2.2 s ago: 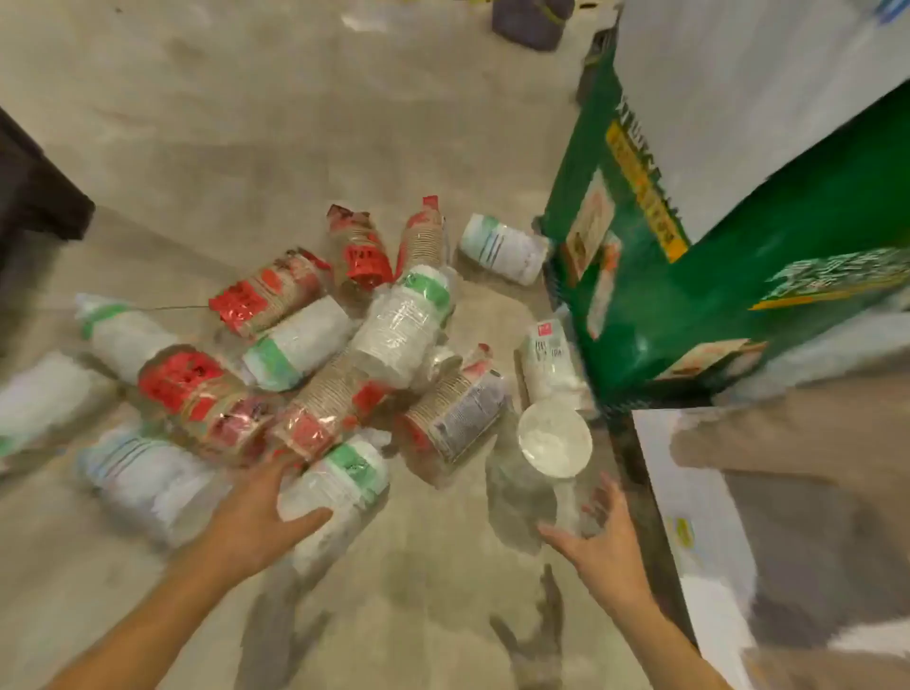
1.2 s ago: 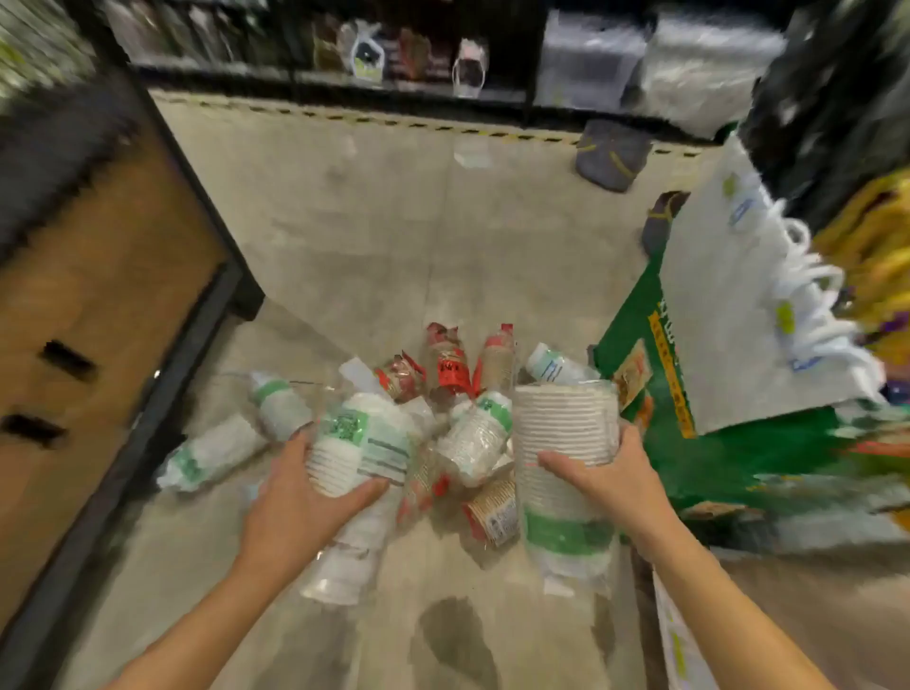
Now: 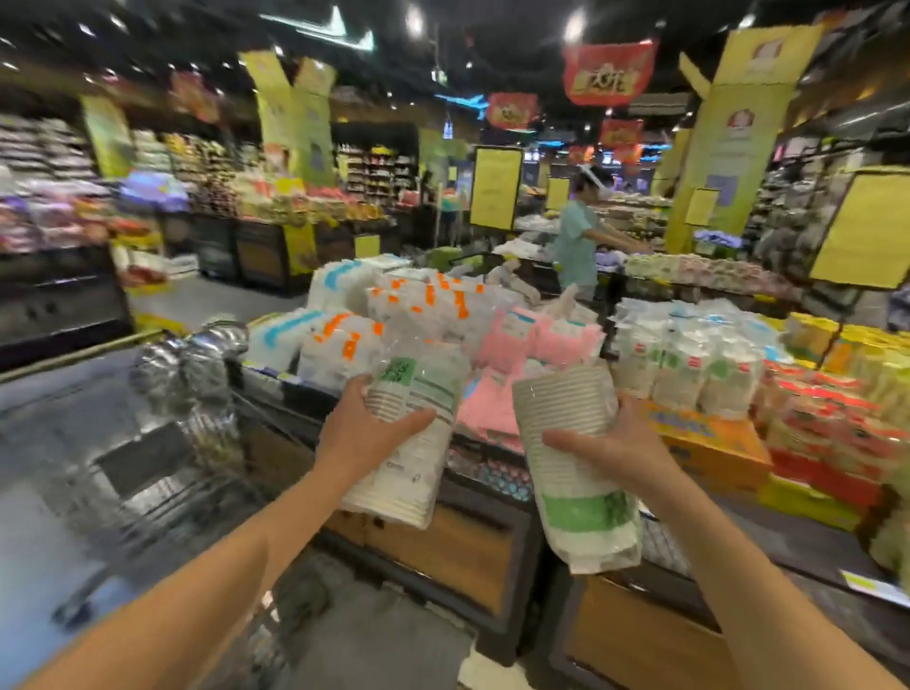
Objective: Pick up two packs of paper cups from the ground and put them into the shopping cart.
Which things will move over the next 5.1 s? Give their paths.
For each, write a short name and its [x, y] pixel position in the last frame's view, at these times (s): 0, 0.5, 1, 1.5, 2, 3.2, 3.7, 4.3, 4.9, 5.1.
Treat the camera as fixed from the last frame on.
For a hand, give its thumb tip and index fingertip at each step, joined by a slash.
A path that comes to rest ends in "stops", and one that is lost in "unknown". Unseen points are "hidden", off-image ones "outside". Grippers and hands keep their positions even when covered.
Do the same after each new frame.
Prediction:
white paper cup pack with green label: [405, 434] [192, 387] [189, 369] [146, 399] [140, 477] [132, 543] stops
white paper cup pack with green label: [576, 467] [341, 383] [296, 345] [228, 372] [195, 444] [171, 502] stops
left hand: [435, 409]/[379, 375] [216, 370]/[163, 363] [201, 356]/[151, 360] [157, 381]/[118, 409] [146, 459]/[112, 489] [154, 375]/[134, 373] [339, 324]/[346, 311] [798, 661]/[846, 633] outside outside
right hand: [546, 438]/[594, 403] [314, 362]/[362, 335] [270, 337]/[301, 327] [202, 368]/[232, 360] [168, 439]/[206, 436] [174, 368]/[190, 364] [362, 321]/[378, 313] outside outside outside

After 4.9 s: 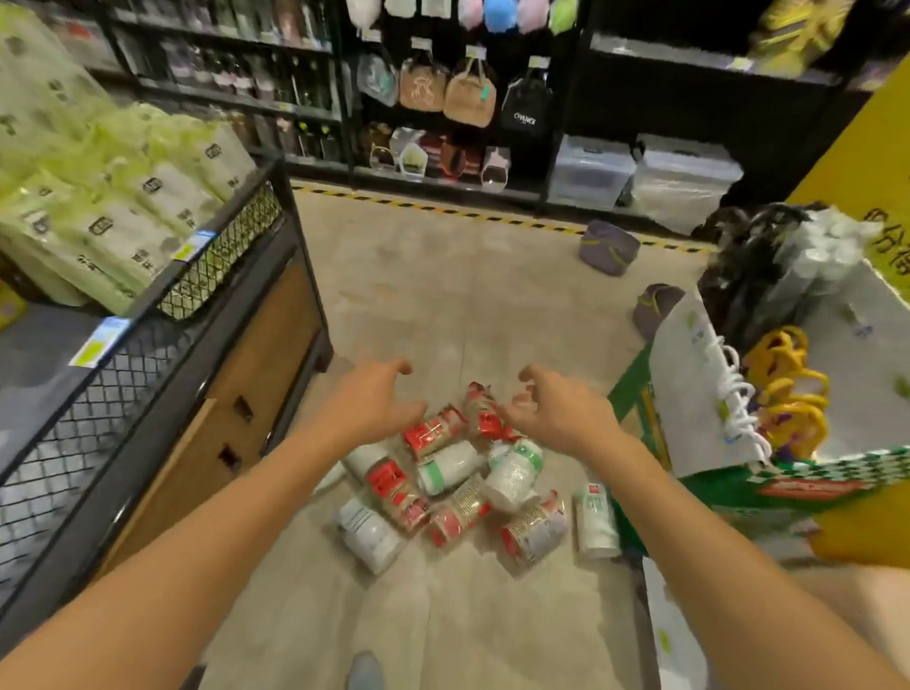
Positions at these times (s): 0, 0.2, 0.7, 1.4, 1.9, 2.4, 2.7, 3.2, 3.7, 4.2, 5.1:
wide white paper cup pack with blue-green label: [370, 535] [370, 535] [367, 531] [328, 505] outside hidden hidden hidden hidden hidden hidden
brown paper cup pack with red label: [398, 494] [398, 494] [394, 494] [382, 465] [182, 246] hidden hidden hidden hidden hidden hidden
left hand: [424, 404]/[406, 368] [376, 425]/[356, 416] [366, 501]/[340, 523] [332, 467]/[288, 480] outside unknown
right hand: [495, 403]/[514, 382] [431, 439]/[450, 428] [379, 491]/[398, 476] [350, 458]/[377, 437] [76, 222]/[147, 179] unknown

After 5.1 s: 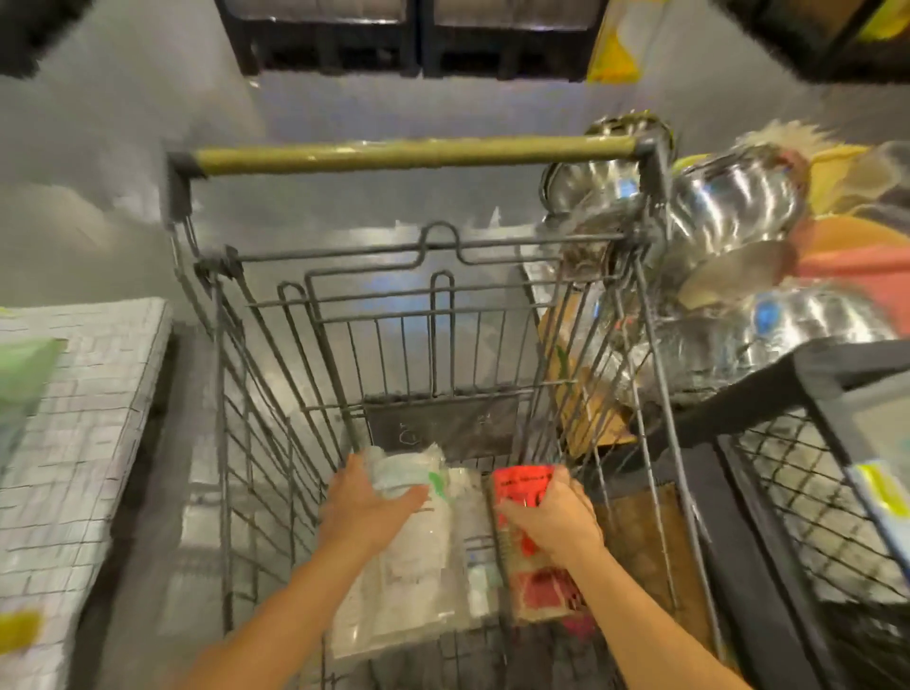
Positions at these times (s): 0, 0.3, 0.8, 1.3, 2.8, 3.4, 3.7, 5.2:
wide white paper cup pack with blue-green label: [412, 548] [404, 523] stops
left hand: [431, 486]/[367, 455] [544, 505]/[489, 380] unknown
right hand: [499, 501]/[555, 471] [648, 532]/[691, 483] unknown

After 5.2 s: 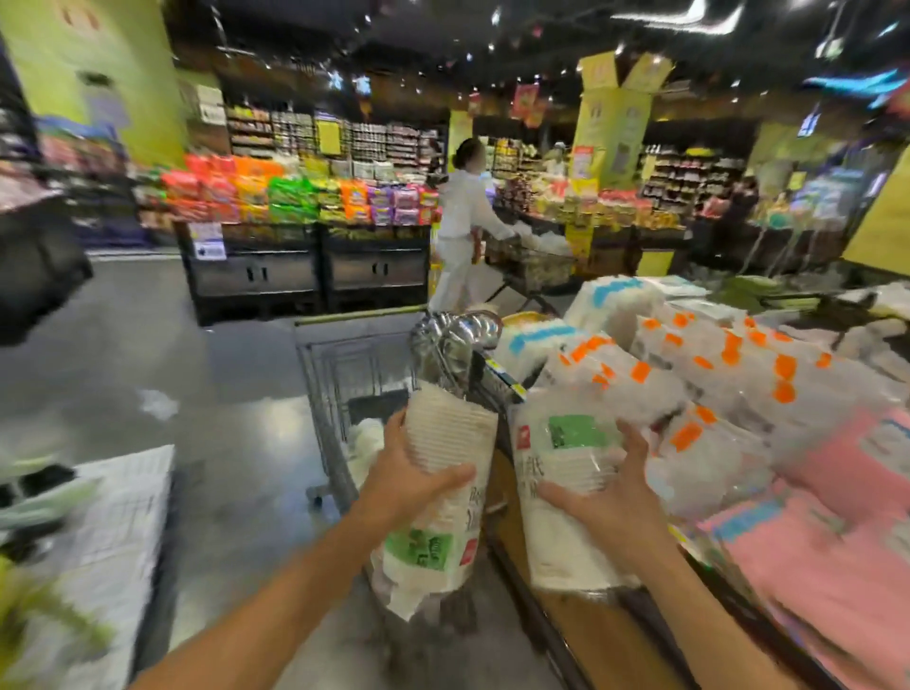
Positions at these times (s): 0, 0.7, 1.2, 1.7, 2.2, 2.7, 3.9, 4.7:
white paper cup pack with green label: [438, 495] [400, 395] [390, 450] [381, 501] [378, 518] [372, 504] stops
white paper cup pack with green label: [572, 491] [471, 375] [438, 434] [417, 487] [409, 505] stops
left hand: [486, 474]/[419, 414] [421, 366]/[367, 363] [405, 422]/[363, 433] [402, 486]/[354, 493] [388, 493]/[346, 510] [408, 395]/[396, 390] outside unknown
right hand: [543, 493]/[615, 423] [453, 373]/[481, 333] [419, 425]/[445, 399] [398, 475]/[420, 456] [390, 490]/[418, 471] [426, 398]/[431, 393] outside unknown

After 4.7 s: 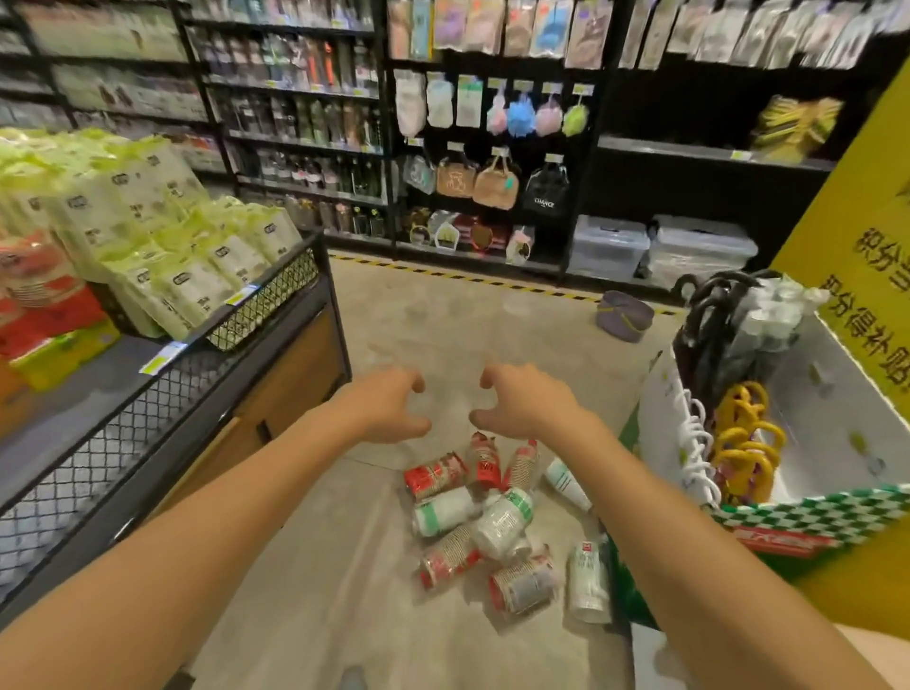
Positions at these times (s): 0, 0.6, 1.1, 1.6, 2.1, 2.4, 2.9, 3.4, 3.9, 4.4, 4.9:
white paper cup pack with green label: [445, 511] [445, 511] [445, 511] [446, 502] [418, 401] [366, 304] [124, 371] hidden hidden hidden hidden
white paper cup pack with green label: [503, 522] [503, 522] [503, 522] [502, 518] [487, 390] [442, 298] [251, 286] outside hidden hidden hidden
left hand: [430, 417]/[422, 381] [467, 411]/[469, 401] [457, 488]/[453, 472] [458, 519]/[453, 483] [434, 398]/[418, 381] [385, 293]/[348, 277] [149, 317]/[13, 331] unknown
right hand: [469, 412]/[484, 382] [513, 410]/[536, 403] [518, 509]/[504, 480] [509, 546]/[498, 507] [472, 389]/[501, 386] [429, 288]/[458, 276] [214, 271]/[236, 254] outside unknown

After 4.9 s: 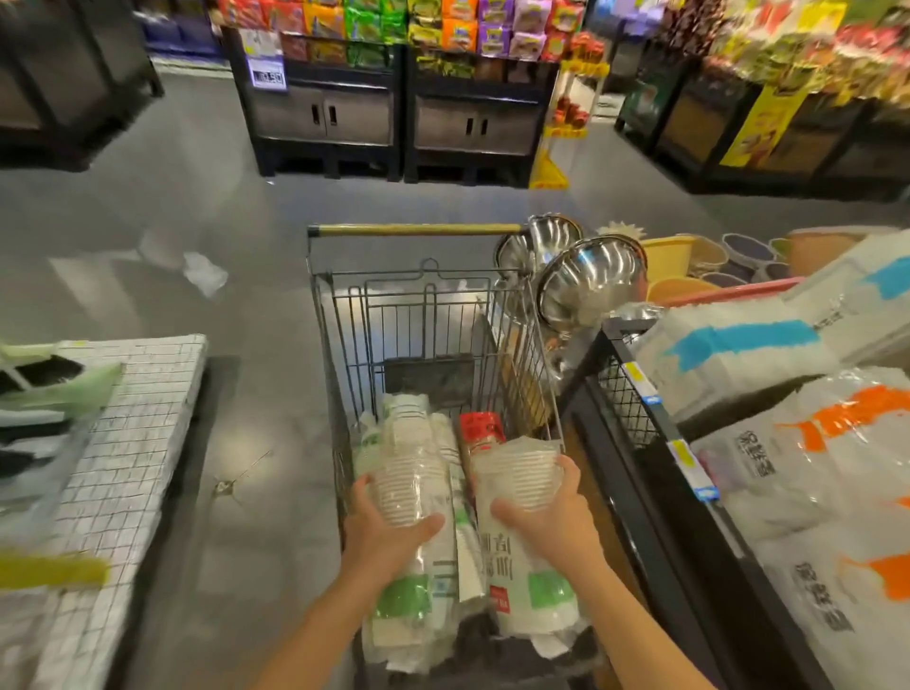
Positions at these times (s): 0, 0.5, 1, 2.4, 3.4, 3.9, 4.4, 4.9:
white paper cup pack with green label: [412, 558] [425, 523] [428, 518] hidden hidden hidden hidden hidden
white paper cup pack with green label: [526, 543] [504, 513] [504, 521] hidden hidden hidden hidden hidden
left hand: [447, 522]/[372, 470] [454, 509]/[387, 487] [454, 493]/[390, 465] unknown
right hand: [489, 509]/[557, 458] [479, 489]/[520, 477] [480, 505]/[531, 473] unknown

